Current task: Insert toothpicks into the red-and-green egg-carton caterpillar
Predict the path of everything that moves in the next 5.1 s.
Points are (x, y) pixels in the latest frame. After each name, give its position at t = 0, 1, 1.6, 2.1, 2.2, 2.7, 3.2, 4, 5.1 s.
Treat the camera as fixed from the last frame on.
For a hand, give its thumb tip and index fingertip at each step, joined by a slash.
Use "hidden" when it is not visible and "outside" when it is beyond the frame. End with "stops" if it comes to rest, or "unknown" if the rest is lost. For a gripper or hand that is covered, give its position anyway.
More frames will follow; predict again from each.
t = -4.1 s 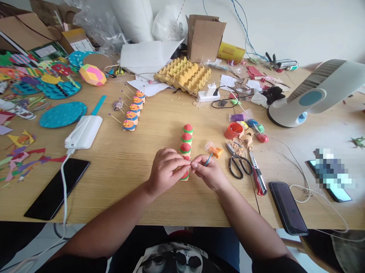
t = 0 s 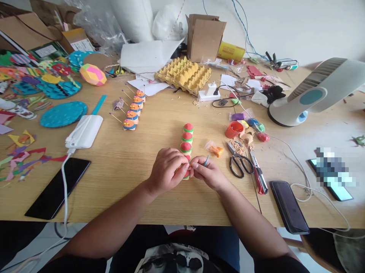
left hand: (187, 163)/(186, 166) (187, 165)/(186, 168) (188, 165)/(187, 168) (188, 166)/(187, 168) (187, 165)/(186, 166) (189, 167)/(189, 165) (190, 166)/(188, 167) (188, 165)/(192, 160) (190, 164)/(191, 160)
right hand: (193, 163)/(191, 170) (193, 161)/(190, 172) (192, 163)/(192, 173) (191, 163)/(192, 171) (192, 162)/(193, 170) (198, 156)/(201, 172) (195, 160)/(191, 173) (194, 160)/(193, 167) (193, 160)/(190, 164)

